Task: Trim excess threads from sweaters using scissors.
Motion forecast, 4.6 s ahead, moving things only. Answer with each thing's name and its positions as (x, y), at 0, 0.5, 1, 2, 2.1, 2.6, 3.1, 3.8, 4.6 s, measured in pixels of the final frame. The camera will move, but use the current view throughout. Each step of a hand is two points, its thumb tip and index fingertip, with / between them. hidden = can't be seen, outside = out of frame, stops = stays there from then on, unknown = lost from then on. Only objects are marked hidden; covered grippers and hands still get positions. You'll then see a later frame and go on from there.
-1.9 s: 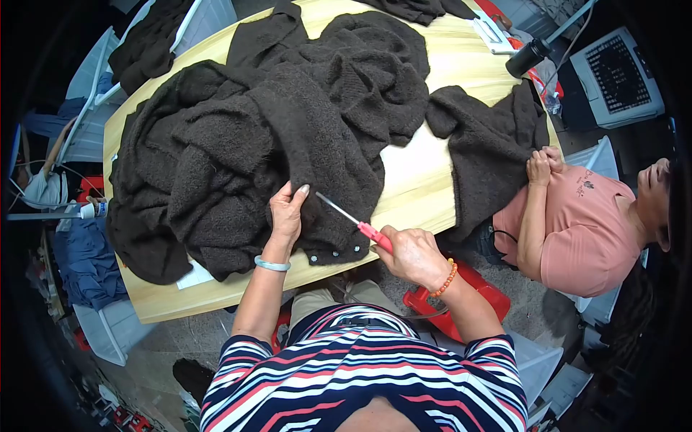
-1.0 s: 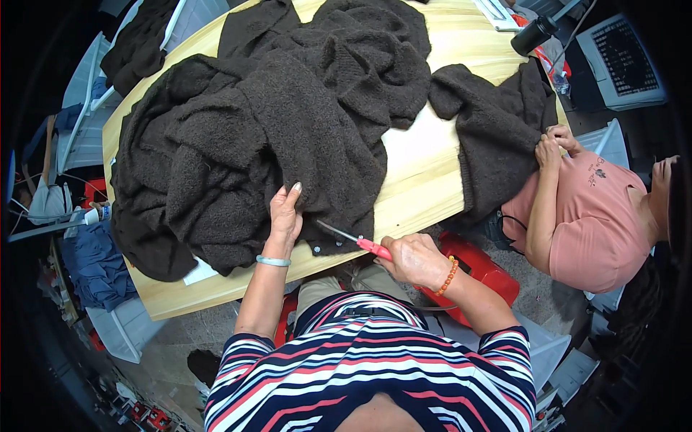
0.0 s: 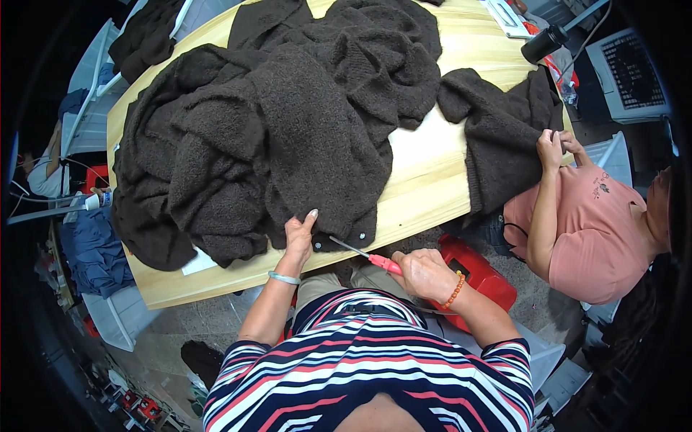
red-handled thread trimming tool: (375, 259) (378, 254) (412, 232) (474, 190) (474, 192) (434, 176) (470, 116) (436, 179) (409, 242)
dark brown buttoned sweater: (319, 157) (319, 146) (405, 195) (532, 116) stops
dark brown buttoned sweater: (384, 56) (384, 56) (384, 56) (384, 56) (376, 46) (402, 177) (379, 172) (387, 164) (395, 164)
left hand: (315, 212)/(314, 204) (296, 214)/(286, 218) (418, 334)/(432, 314) (374, 125)/(378, 106) (376, 127)/(383, 114) (363, 247)/(345, 199) (275, 135)/(259, 108) (334, 179)/(344, 168) (372, 197)/(377, 172)
right hand: (394, 272)/(402, 263) (399, 262)/(403, 258) (420, 225)/(405, 209) (467, 208)/(478, 188) (467, 210)/(475, 190) (425, 194)/(437, 175) (458, 139)/(465, 129) (429, 199)/(437, 189) (417, 263)/(425, 255)

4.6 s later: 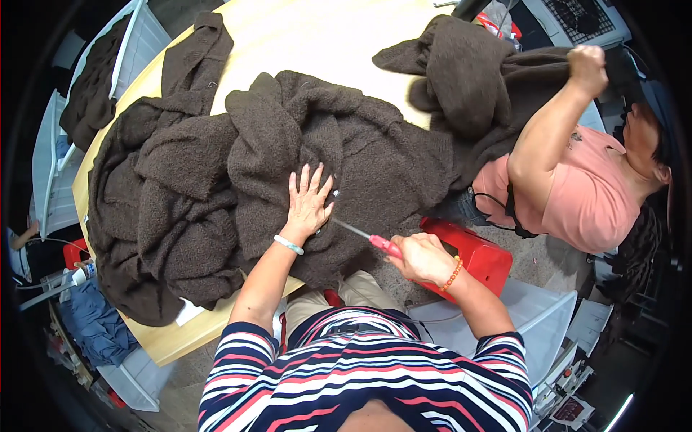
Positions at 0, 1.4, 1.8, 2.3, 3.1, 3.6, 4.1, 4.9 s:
red-handled thread trimming tool: (377, 241) (380, 220) (388, 224) (381, 195) (427, 203) (393, 254) (388, 242) (371, 250)
dark brown buttoned sweater: (341, 167) (336, 173) (328, 157) (315, 162) (333, 152) (317, 137) (325, 137) (332, 140)
left hand: (333, 204)/(331, 178) (333, 179)/(326, 164) (331, 199)/(327, 176) (310, 195)/(312, 191) (339, 261)/(343, 239) (316, 217)/(318, 210) (341, 222)/(324, 191) (323, 211)/(326, 207)
right hand: (391, 259)/(398, 249) (390, 238)/(398, 232) (393, 243)/(403, 234) (385, 215)/(383, 203) (426, 222)/(427, 207) (407, 272)/(407, 256) (399, 260)/(398, 245) (386, 267)/(392, 259)

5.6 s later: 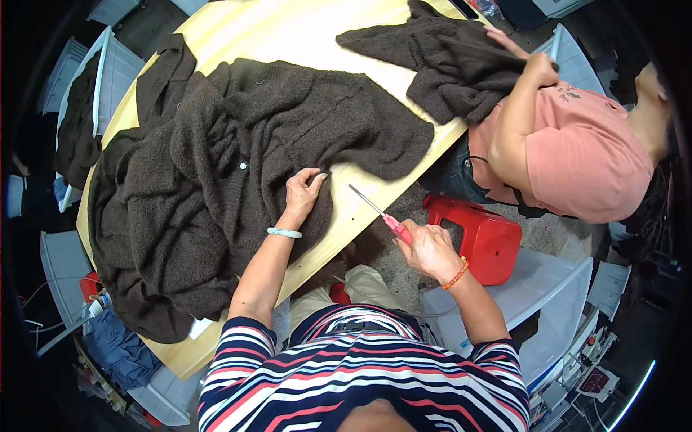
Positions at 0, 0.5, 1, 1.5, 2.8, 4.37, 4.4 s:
red-handled thread trimming tool: (389, 220) (380, 221) (377, 230) (382, 231) hidden (370, 116) (381, 113)
dark brown buttoned sweater: (303, 135) (297, 137) (291, 140) (289, 145) (360, 94) (270, 180) (272, 179)
left hand: (322, 175)/(318, 171) (323, 183)/(323, 179) (317, 186)/(319, 181) (337, 230)/(326, 207) (389, 191)/(395, 175) (239, 214)/(231, 204) (248, 221)/(239, 210)
right hand: (399, 243)/(404, 231) (387, 247)/(394, 235) (390, 252)/(399, 243) (396, 249)/(401, 239) (422, 110)/(420, 89) (375, 141)/(376, 130) (390, 137)/(391, 126)

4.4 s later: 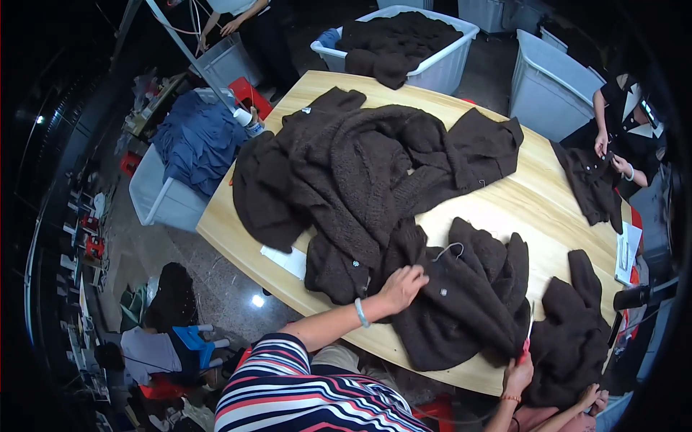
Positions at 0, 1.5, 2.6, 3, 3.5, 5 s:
red-handled thread trimming tool: (527, 343) (451, 334) (439, 330) (442, 336) (446, 364) (449, 357)
left hand: (418, 288)/(427, 278) (396, 272)/(397, 255) (406, 300)/(415, 280) (405, 305)/(416, 286) (412, 340)/(429, 322) (424, 309)/(433, 308)
right hand: (513, 358)/(520, 354) (449, 349)/(457, 344) (437, 346)/(448, 340) (437, 353)/(449, 348) (446, 379)/(455, 378) (445, 371)/(456, 368)

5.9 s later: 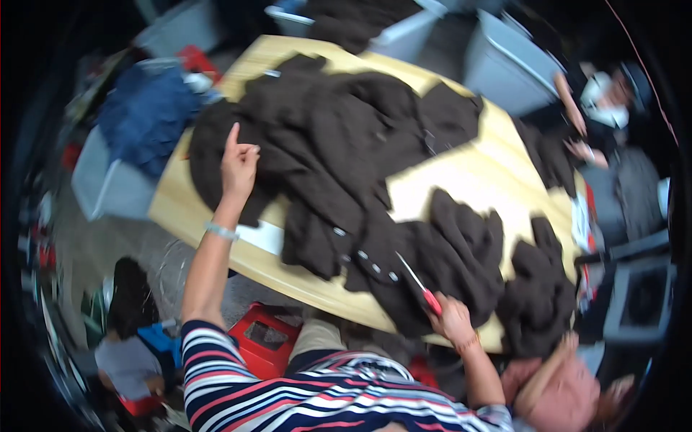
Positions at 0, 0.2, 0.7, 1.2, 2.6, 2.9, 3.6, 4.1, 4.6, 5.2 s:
red-handled thread trimming tool: (428, 296) (421, 302) (423, 315) (455, 331) (533, 313) (519, 199) (479, 303) (458, 346) (440, 345) (430, 342)
dark brown buttoned sweater: (438, 259) (438, 259) (445, 265) (449, 277) (467, 276) (451, 263) (450, 258) (452, 258) (447, 260) (443, 261)
left hand: (258, 151)/(240, 127) (367, 268)/(381, 250) (356, 263)/(375, 246) (369, 235)/(378, 232) (404, 271)/(412, 266) (364, 249)/(364, 239) (432, 279)/(443, 268) (429, 287)/(429, 289) (414, 281)/(416, 281) (409, 283)/(412, 284)
right hand: (427, 311)/(436, 305) (423, 318)/(432, 312) (416, 332)/(430, 317) (454, 348)/(460, 333) (520, 320)/(522, 313) (517, 221)/(520, 218) (470, 313)/(477, 310) (454, 356)/(460, 352) (438, 359)/(444, 359) (429, 359)/(434, 359)

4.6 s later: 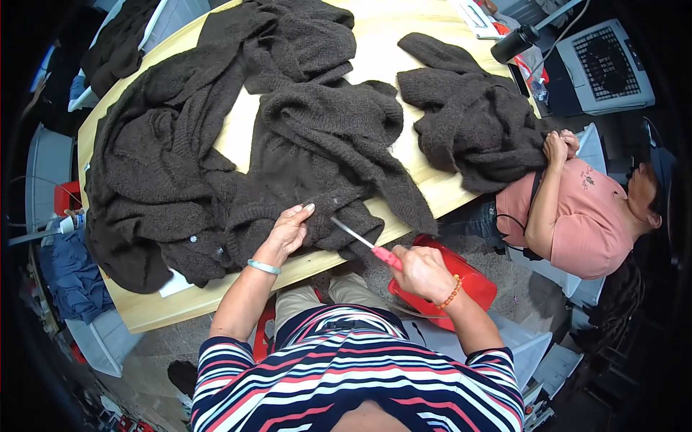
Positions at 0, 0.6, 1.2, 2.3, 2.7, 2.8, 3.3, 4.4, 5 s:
red-handled thread trimming tool: (381, 253) (369, 257) (386, 250) (372, 250) (392, 235) (389, 234) (406, 240) stops
left hand: (312, 207)/(314, 204) (311, 212)/(315, 209) (324, 192)/(319, 161) (319, 213)/(326, 209) (312, 200)/(313, 173) (321, 192)/(329, 168) (336, 179)/(331, 167) (340, 196)/(343, 194) (335, 193)/(344, 190)
right hand: (390, 269)/(398, 264) (380, 275)/(387, 270) (398, 264)/(403, 259) (386, 264)/(392, 260) (400, 250)/(407, 248) (399, 250)/(406, 247) (408, 256)/(416, 252) (401, 258)/(408, 252) (407, 256)/(411, 249)

